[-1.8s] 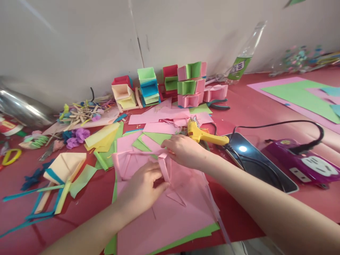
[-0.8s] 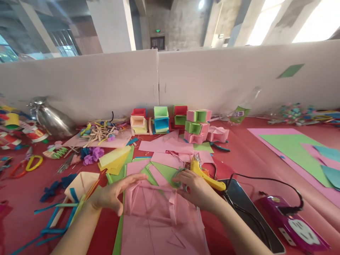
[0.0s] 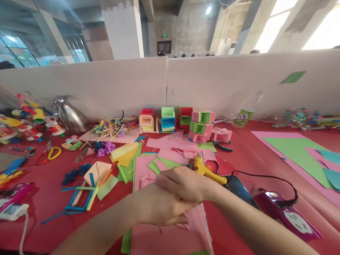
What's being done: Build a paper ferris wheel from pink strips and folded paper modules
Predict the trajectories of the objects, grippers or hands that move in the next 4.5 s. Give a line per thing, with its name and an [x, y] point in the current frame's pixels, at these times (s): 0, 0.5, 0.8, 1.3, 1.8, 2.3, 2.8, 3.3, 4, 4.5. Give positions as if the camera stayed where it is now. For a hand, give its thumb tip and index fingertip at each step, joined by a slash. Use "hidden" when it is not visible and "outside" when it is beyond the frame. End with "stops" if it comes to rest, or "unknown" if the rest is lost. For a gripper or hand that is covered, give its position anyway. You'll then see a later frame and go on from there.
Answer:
pink and green paper wheel: [203, 116] [203, 116] [204, 117] [197, 111] [181, 139] [175, 146] [173, 158] [171, 155] [165, 146] [162, 142]
green rolled paper tube: [122, 174] [122, 174] [123, 172] [149, 135] [158, 142] [155, 128] [161, 134] [157, 131] [205, 136] [181, 147]
left hand: [188, 223]/[198, 205] [126, 171]/[121, 175] [124, 169]/[122, 175] [145, 140]/[145, 139] [160, 145]/[161, 144] [151, 135]/[153, 133] [164, 143]/[168, 144] [166, 149]/[160, 137] [164, 144]/[158, 134] [158, 140]/[150, 131]

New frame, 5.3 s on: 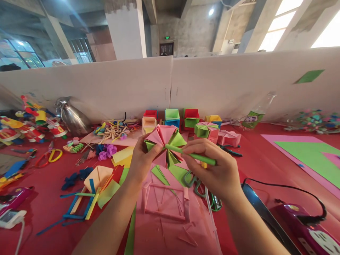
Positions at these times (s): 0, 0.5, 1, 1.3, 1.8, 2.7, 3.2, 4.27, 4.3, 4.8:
pink and green paper wheel: [165, 145] [161, 142] [160, 137] [162, 140] [162, 139] [156, 135] [164, 138] [181, 142] [181, 143] [185, 147]
green rolled paper tube: [191, 154] [186, 151] [191, 147] [179, 160] [177, 155] [175, 147] [182, 142] [163, 143] [163, 144] [166, 148]
left hand: [161, 143]/[155, 134] [157, 142]/[150, 133] [163, 148]/[145, 130] [161, 145]/[147, 132] [165, 147]/[147, 133] [165, 150]/[143, 132] [152, 142]/[153, 135] [159, 146]/[161, 141] [159, 147]/[161, 141] [163, 151]/[161, 147]
right hand: [187, 155]/[183, 157] [183, 150]/[184, 149] [188, 144]/[189, 145] [175, 158]/[171, 157] [170, 159]/[172, 147] [177, 152]/[178, 147] [188, 143]/[187, 140] [192, 143]/[191, 140] [192, 143]/[192, 140] [192, 149]/[193, 143]

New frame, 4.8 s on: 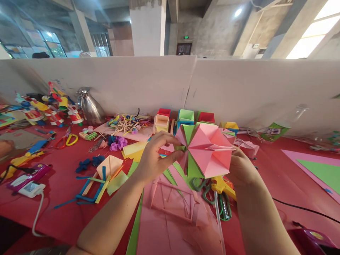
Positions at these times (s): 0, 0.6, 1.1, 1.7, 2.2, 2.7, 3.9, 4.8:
pink and green paper wheel: [205, 150] [202, 150] [201, 147] [195, 147] [198, 153] [190, 144] [174, 192] [172, 192]
green rolled paper tube: [183, 149] [181, 150] [179, 148] [175, 146] [179, 147] [209, 149] [190, 193] [188, 197]
left hand: [182, 151]/[181, 147] [175, 148]/[176, 151] [178, 153]/[181, 145] [177, 149]/[178, 145] [180, 151]/[179, 147] [176, 147]/[175, 142] [160, 187]/[161, 182] [156, 188]/[158, 181]
right hand: [211, 153]/[212, 148] [210, 153]/[209, 151] [208, 150]/[208, 147] [214, 152]/[210, 139] [241, 149]/[216, 131] [209, 151]/[208, 148] [193, 198]/[189, 196] [191, 200]/[188, 197]

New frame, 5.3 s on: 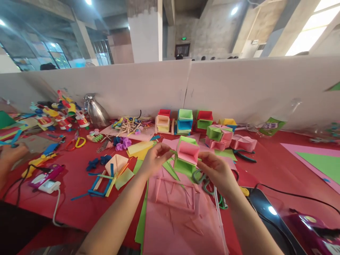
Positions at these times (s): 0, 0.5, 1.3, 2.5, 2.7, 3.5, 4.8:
pink and green paper wheel: [186, 156] [168, 146] [154, 145] [150, 149] stops
green rolled paper tube: [174, 152] [179, 147] hidden hidden hidden hidden hidden
small pink paper sheet: [185, 158] [185, 158] [185, 158] [199, 132] [177, 202] [175, 240] [175, 229]
left hand: [172, 152]/[169, 151] [164, 148]/[164, 137] [152, 143]/[152, 138] [145, 146]/[137, 131] [169, 230]/[173, 218] [156, 248]/[158, 251] [159, 235]/[164, 240]
right hand: [195, 160]/[194, 157] [177, 148]/[178, 148] [190, 147]/[190, 137] [211, 143]/[206, 142] [207, 221]/[194, 210] [194, 250]/[190, 249] [196, 244]/[185, 238]

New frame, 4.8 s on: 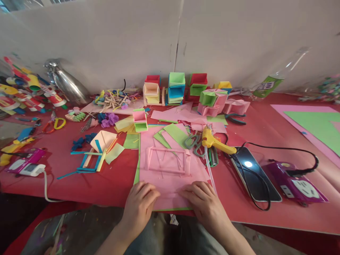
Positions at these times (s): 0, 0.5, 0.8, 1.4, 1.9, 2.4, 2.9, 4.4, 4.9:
left hand: [154, 195]/[159, 198] [148, 195]/[150, 198] [146, 192]/[147, 197] [154, 199]/[156, 202] [156, 194]/[158, 197] [148, 189]/[151, 194] [160, 191]/[157, 195] [151, 187]/[152, 191] [151, 185]/[152, 189]
right hand: [188, 197]/[178, 194] [186, 191]/[185, 191] [186, 187]/[187, 190] [179, 201]/[172, 199] [176, 195]/[173, 195] [176, 187]/[177, 191] [177, 188]/[179, 192] [186, 189]/[183, 189] [187, 187]/[185, 188]

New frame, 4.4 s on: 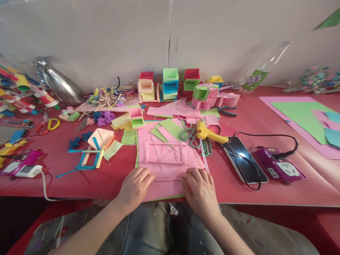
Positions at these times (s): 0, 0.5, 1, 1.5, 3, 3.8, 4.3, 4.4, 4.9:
small pink paper sheet: [167, 177] [168, 176] [167, 174] [169, 173] [177, 107] [175, 94] [162, 85] [162, 84] [160, 86]
left hand: [151, 179]/[152, 182] [151, 177]/[152, 180] [150, 174]/[150, 177] [150, 176]/[151, 177] [172, 111]/[176, 108] [172, 96]/[166, 81] [165, 80]/[166, 81] [161, 80]/[164, 81] [144, 76]/[150, 76]
right hand: [183, 178]/[181, 179] [185, 176]/[183, 177] [185, 173]/[186, 176] [187, 176]/[181, 174] [189, 101]/[187, 105] [192, 92]/[190, 96] [185, 91]/[183, 96] [184, 92]/[182, 98] [180, 95]/[179, 101]

